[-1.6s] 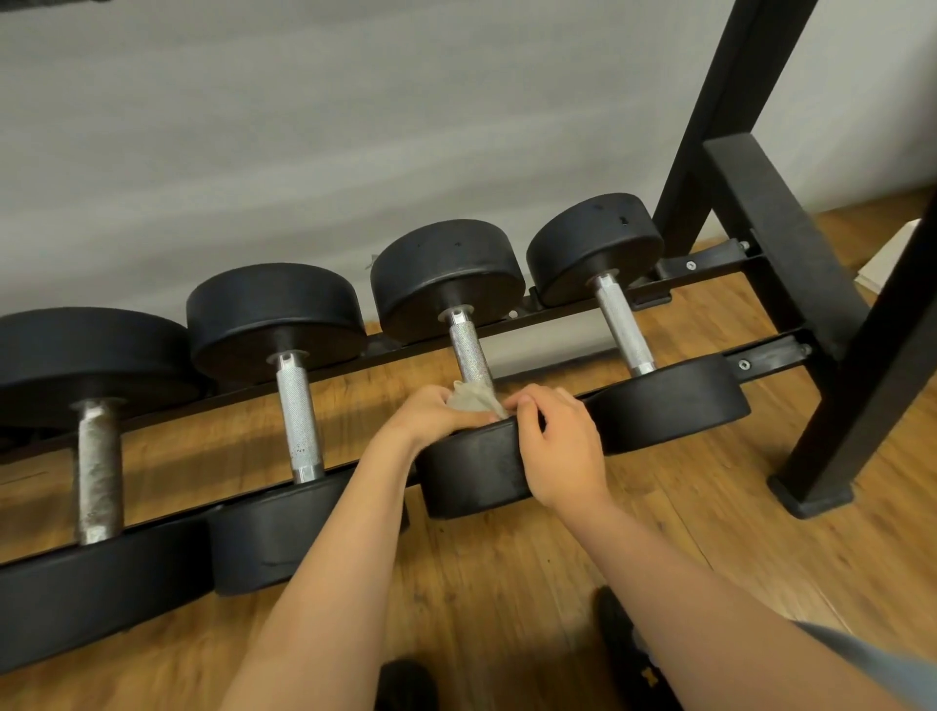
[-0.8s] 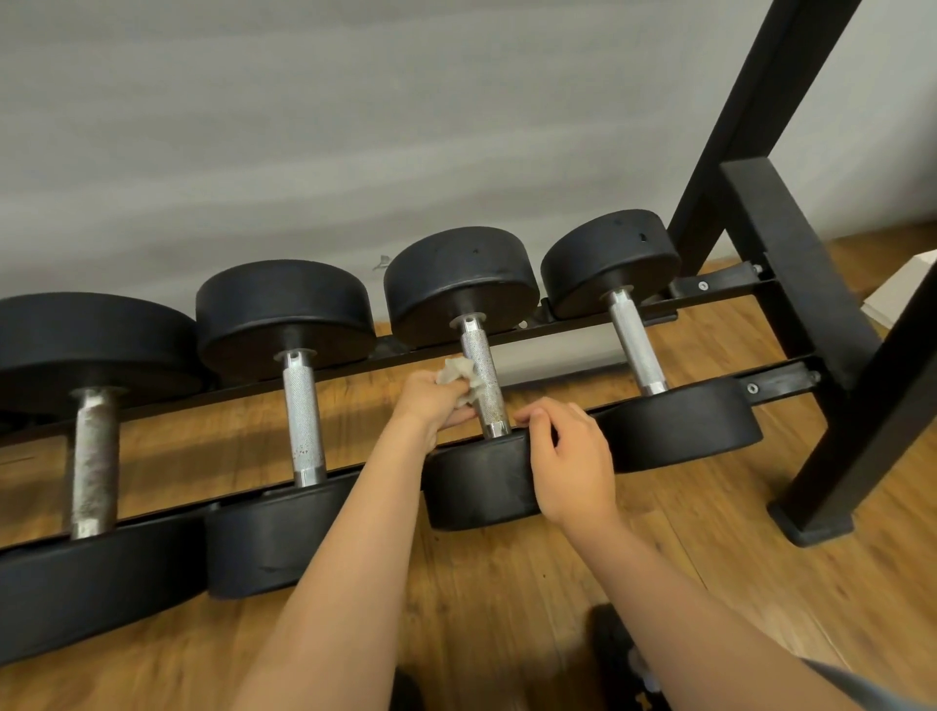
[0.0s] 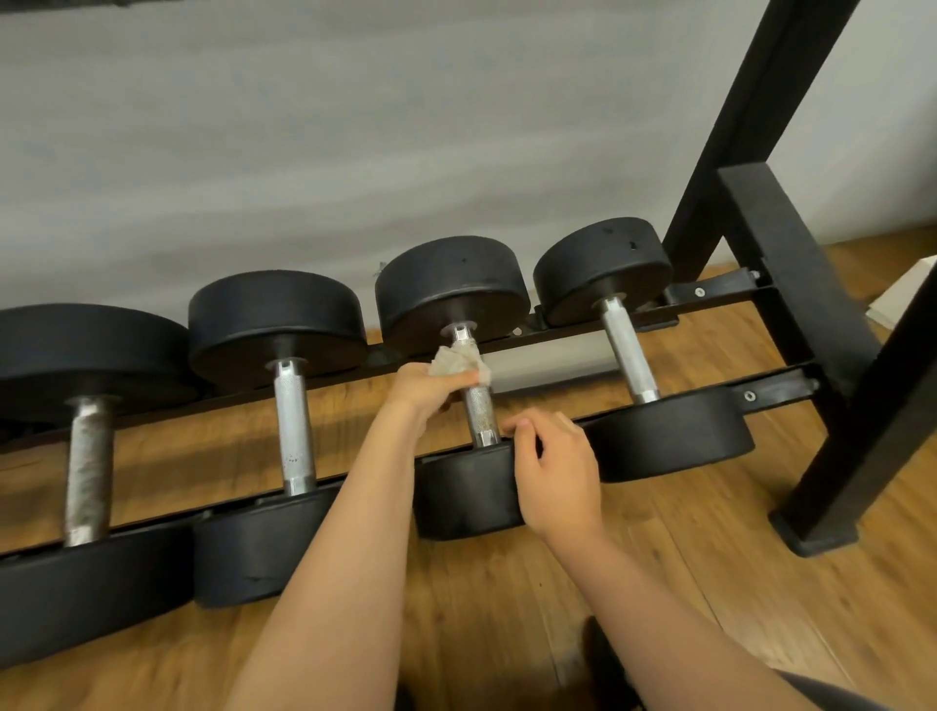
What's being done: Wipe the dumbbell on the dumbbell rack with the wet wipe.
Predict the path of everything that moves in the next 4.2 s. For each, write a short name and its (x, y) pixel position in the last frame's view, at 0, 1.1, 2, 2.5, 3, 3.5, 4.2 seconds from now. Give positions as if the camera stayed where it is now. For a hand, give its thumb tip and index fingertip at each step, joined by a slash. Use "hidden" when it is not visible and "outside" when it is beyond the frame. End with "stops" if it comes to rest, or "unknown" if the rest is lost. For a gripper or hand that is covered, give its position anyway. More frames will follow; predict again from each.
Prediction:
crumpled white wet wipe: (458, 362) (455, 413) (500, 422) (499, 422) (501, 418) (510, 420) (494, 425)
left hand: (483, 374)/(460, 371) (487, 427)/(487, 406) (475, 410)/(477, 416) (476, 408)/(480, 418) (449, 414)/(457, 407) stops
right hand: (523, 420)/(501, 431) (463, 408)/(461, 403) (479, 434)/(492, 431) (479, 445)/(500, 439) (479, 429)/(486, 420) (511, 429)/(499, 429) (464, 439)/(486, 435)

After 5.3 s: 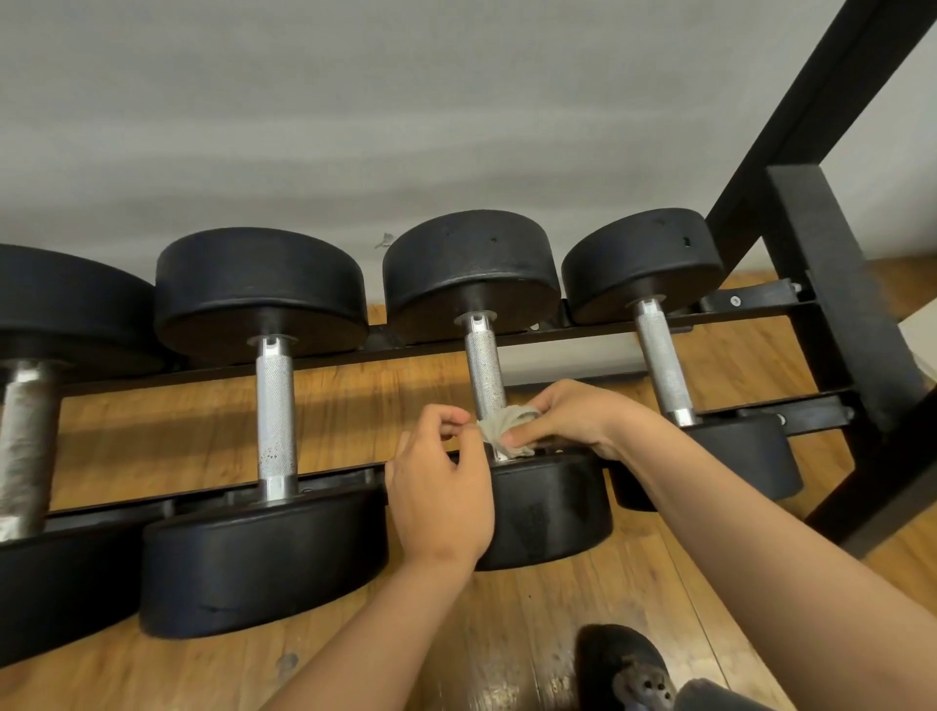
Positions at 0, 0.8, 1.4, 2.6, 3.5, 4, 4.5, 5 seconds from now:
crumpled white wet wipe: (508, 430) (491, 354) (488, 350) (515, 438) (500, 352) (512, 431) (503, 447) (521, 271)
right hand: (493, 445)/(506, 441) (480, 335)/(486, 331) (478, 322)/(492, 328) (488, 447)/(509, 437) (469, 357)/(493, 352) (486, 444)/(505, 421) (499, 456)/(509, 443) (541, 275)/(530, 251)

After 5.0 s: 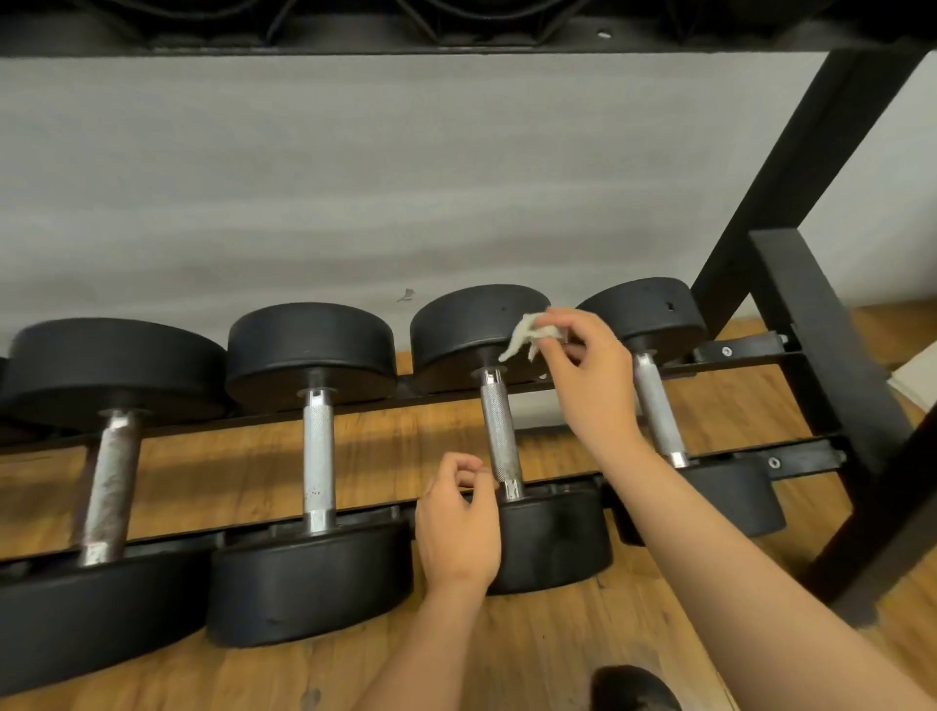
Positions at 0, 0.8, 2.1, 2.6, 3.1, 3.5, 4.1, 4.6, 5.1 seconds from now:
crumpled white wet wipe: (527, 336) (518, 300) (549, 379) (543, 290) (558, 372) (481, 280) (447, 299) (458, 293) (494, 288)
left hand: (480, 469)/(491, 473) (484, 467)/(496, 470) (488, 471)/(498, 474) (490, 472)/(499, 474) (495, 471)/(502, 474) (488, 469)/(496, 475) (494, 468)/(502, 475) (476, 367)/(446, 293) (507, 351)/(515, 284)
right hand: (544, 339)/(534, 320) (482, 348)/(520, 286) (516, 408)/(529, 361) (516, 379)/(547, 291) (521, 388)/(537, 345) (465, 370)/(487, 283) (464, 379)/(467, 329) (488, 370)/(480, 283) (515, 367)/(519, 266)

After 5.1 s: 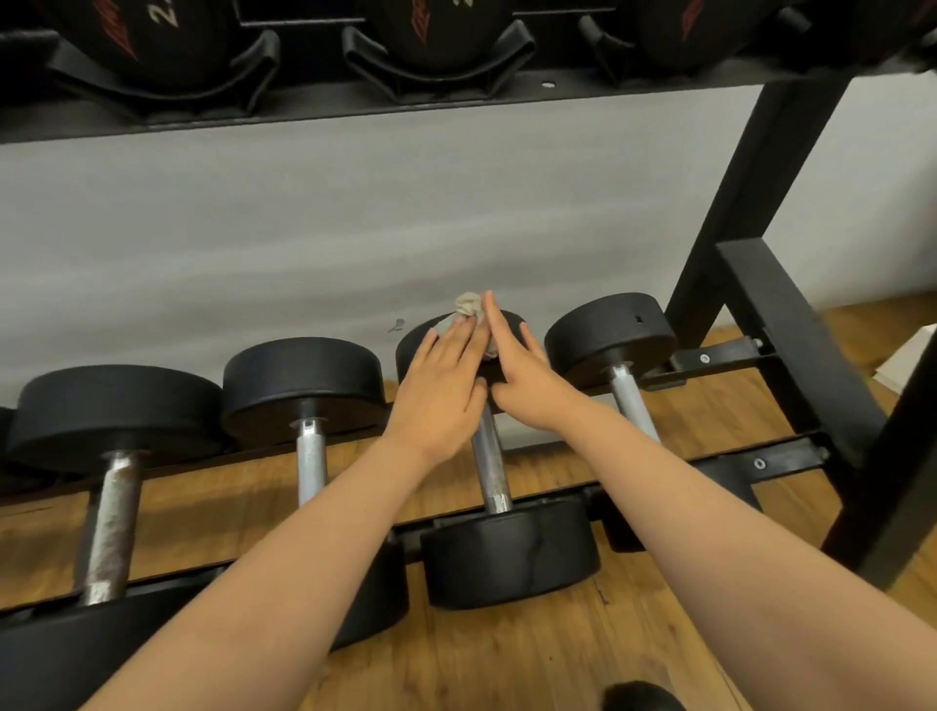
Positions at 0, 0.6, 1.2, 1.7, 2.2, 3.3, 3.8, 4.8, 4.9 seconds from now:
crumpled white wet wipe: (467, 314) (475, 323) (423, 338) (391, 361) hidden (397, 349) (399, 398) (623, 371) (630, 362)
left hand: (483, 372)/(485, 309) (505, 375)/(495, 317) (496, 398)/(434, 325) (474, 398)/(389, 347) (466, 391)/(399, 379) (479, 387)/(394, 336) (443, 412)/(416, 391) (608, 377)/(614, 373) (609, 379)/(606, 372)
right hand: (492, 386)/(488, 292) (491, 453)/(493, 413) (488, 498)/(477, 492) (491, 497)/(482, 497) (489, 498)/(483, 502) (491, 496)/(486, 507) (489, 501)/(486, 514) (617, 376)/(607, 349) (634, 362)/(620, 337)

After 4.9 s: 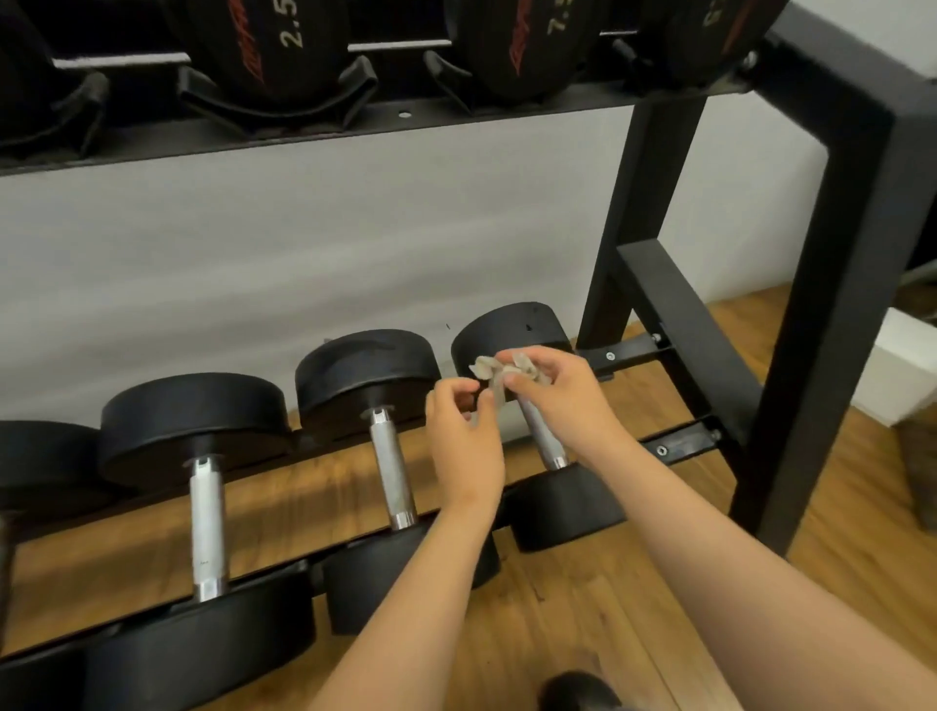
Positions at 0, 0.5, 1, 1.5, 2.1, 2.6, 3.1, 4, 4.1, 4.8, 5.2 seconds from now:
crumpled white wet wipe: (505, 372) (520, 311) (536, 300) (566, 334) (568, 371) (564, 367) (533, 303) (529, 310) (531, 312) (531, 307) (473, 330)
left hand: (487, 390)/(484, 384) (550, 432)/(545, 438) (559, 435)/(559, 440) (577, 437)/(563, 431) (579, 438)/(565, 433) (573, 439)/(563, 431) (569, 438)/(559, 432) (530, 315)/(522, 286) (530, 319)/(523, 298) (560, 357)/(526, 300) (533, 386)/(467, 333)
right hand: (507, 372)/(496, 349) (518, 351)/(512, 310) (528, 336)/(536, 295) (548, 387)/(560, 323) (542, 388)/(543, 349) (537, 397)/(539, 352) (525, 366)/(523, 294) (527, 316)/(525, 280) (542, 316)/(541, 281) (573, 413)/(570, 441) (566, 412)/(565, 438)

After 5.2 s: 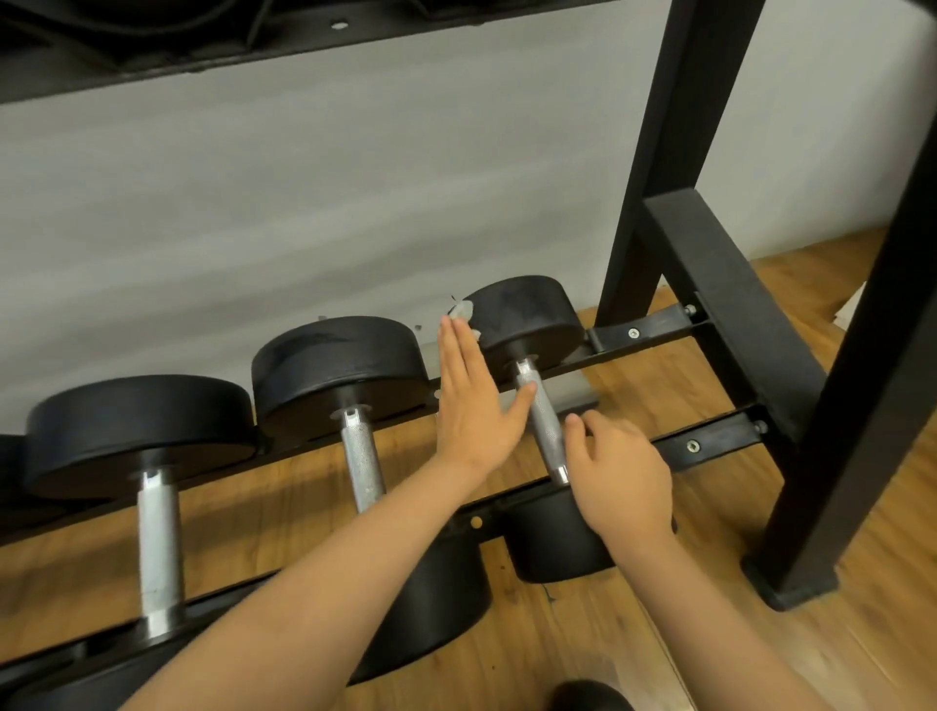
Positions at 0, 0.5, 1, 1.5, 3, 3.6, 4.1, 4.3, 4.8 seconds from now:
crumpled white wet wipe: (461, 314) (505, 311) (551, 308) (453, 313) (537, 385) (529, 371) (506, 376) (527, 372) (519, 379)
left hand: (535, 381)/(454, 317) (512, 391)/(450, 349) (580, 398)/(554, 299) (529, 382)/(460, 303) (536, 383)/(503, 374) (540, 377)/(536, 383) (511, 372)/(512, 380) (535, 368)/(525, 377) (518, 368)/(517, 383)
right hand: (575, 416)/(574, 445) (573, 414)/(572, 431) (574, 410)/(571, 434) (574, 413)/(571, 441) (581, 407)/(574, 446) (581, 406)/(570, 443) (581, 407)/(570, 442) (582, 408)/(569, 439) (592, 428)/(587, 464)

